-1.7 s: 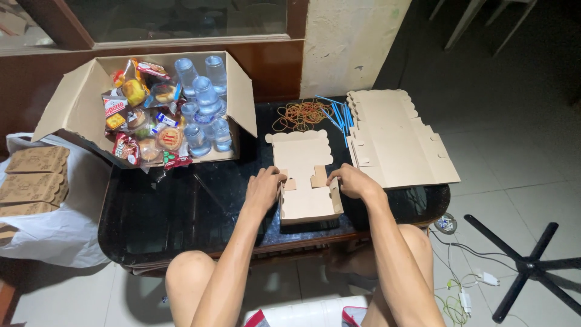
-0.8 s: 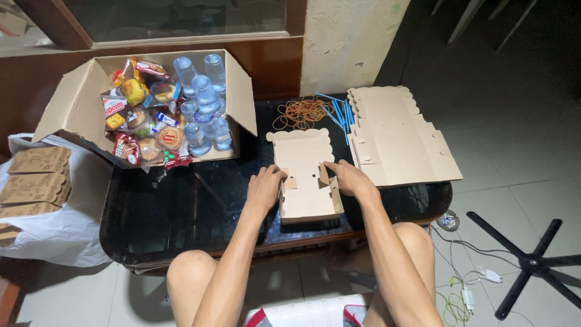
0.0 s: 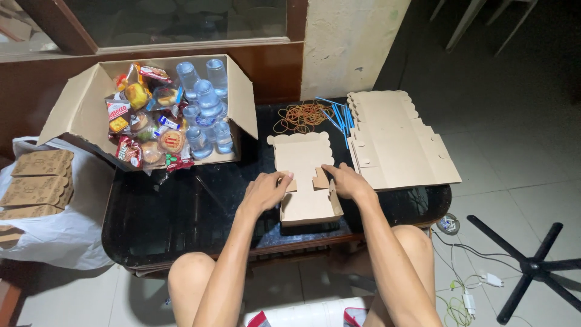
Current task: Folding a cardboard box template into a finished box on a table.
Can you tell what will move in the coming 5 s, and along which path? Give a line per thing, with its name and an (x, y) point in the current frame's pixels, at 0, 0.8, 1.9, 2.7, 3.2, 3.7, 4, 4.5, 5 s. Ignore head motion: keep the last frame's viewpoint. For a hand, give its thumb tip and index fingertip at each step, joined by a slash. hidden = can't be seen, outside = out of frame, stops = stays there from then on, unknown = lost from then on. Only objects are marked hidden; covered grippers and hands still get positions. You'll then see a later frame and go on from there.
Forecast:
left hand: (288, 175)/(287, 181) (290, 179)/(290, 176) (291, 191)/(290, 178) (291, 188)/(286, 174) (293, 189)/(279, 163) (293, 187)/(281, 174) (291, 186)/(281, 173) (278, 188)/(275, 169) (273, 184)/(274, 169)
right hand: (331, 185)/(323, 167) (334, 189)/(326, 168) (318, 194)/(316, 173) (313, 188)/(315, 159) (315, 181)/(321, 169) (316, 181)/(320, 171) (316, 181)/(319, 171) (327, 176)/(327, 166) (328, 170)/(337, 162)

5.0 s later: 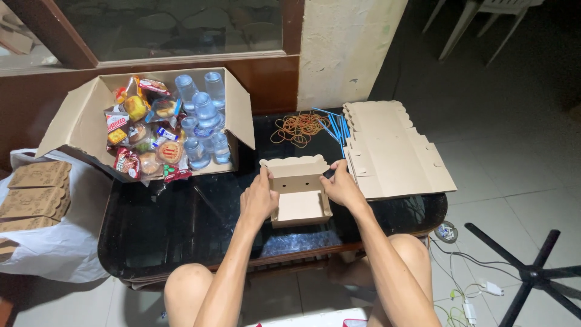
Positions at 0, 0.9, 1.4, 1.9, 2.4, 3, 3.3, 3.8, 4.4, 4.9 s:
brown cardboard box template with scalloped lid: (298, 191) (289, 192) (272, 196) (273, 196) (272, 195) (272, 196) (272, 197) (272, 198) (274, 196) (277, 194)
left hand: (270, 193)/(270, 179) (292, 197)/(292, 198) (300, 188)/(302, 194) (300, 195)/(300, 196) (294, 193)/(295, 195) (296, 194)/(297, 196) (298, 196)/(298, 197) (297, 198)/(298, 200) (301, 204)/(301, 204) (280, 192)/(275, 182)
right hand: (324, 179)/(333, 171) (316, 192)/(317, 193) (299, 197)/(300, 195) (295, 195)/(300, 200) (304, 196)/(303, 204) (298, 196)/(301, 202) (298, 197)/(300, 203) (298, 194)/(300, 201) (298, 195)/(303, 201) (301, 198)/(305, 203)

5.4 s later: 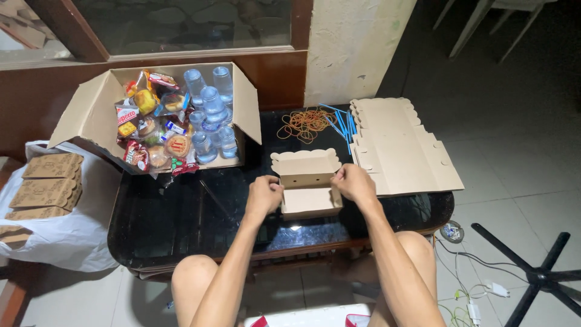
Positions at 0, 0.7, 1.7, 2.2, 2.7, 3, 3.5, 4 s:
brown cardboard box template with scalloped lid: (308, 184) (317, 182) stops
left hand: (279, 186)/(279, 180) (294, 186)/(290, 180) (287, 187)/(282, 177) (286, 189)/(279, 177) (291, 188)/(282, 178) (290, 188)/(280, 177) (293, 188)/(282, 180) (289, 192)/(287, 181)
right hand: (334, 180)/(338, 184) (297, 182)/(291, 184) (293, 187)/(291, 188) (301, 184)/(299, 185) (300, 188)/(297, 188) stops

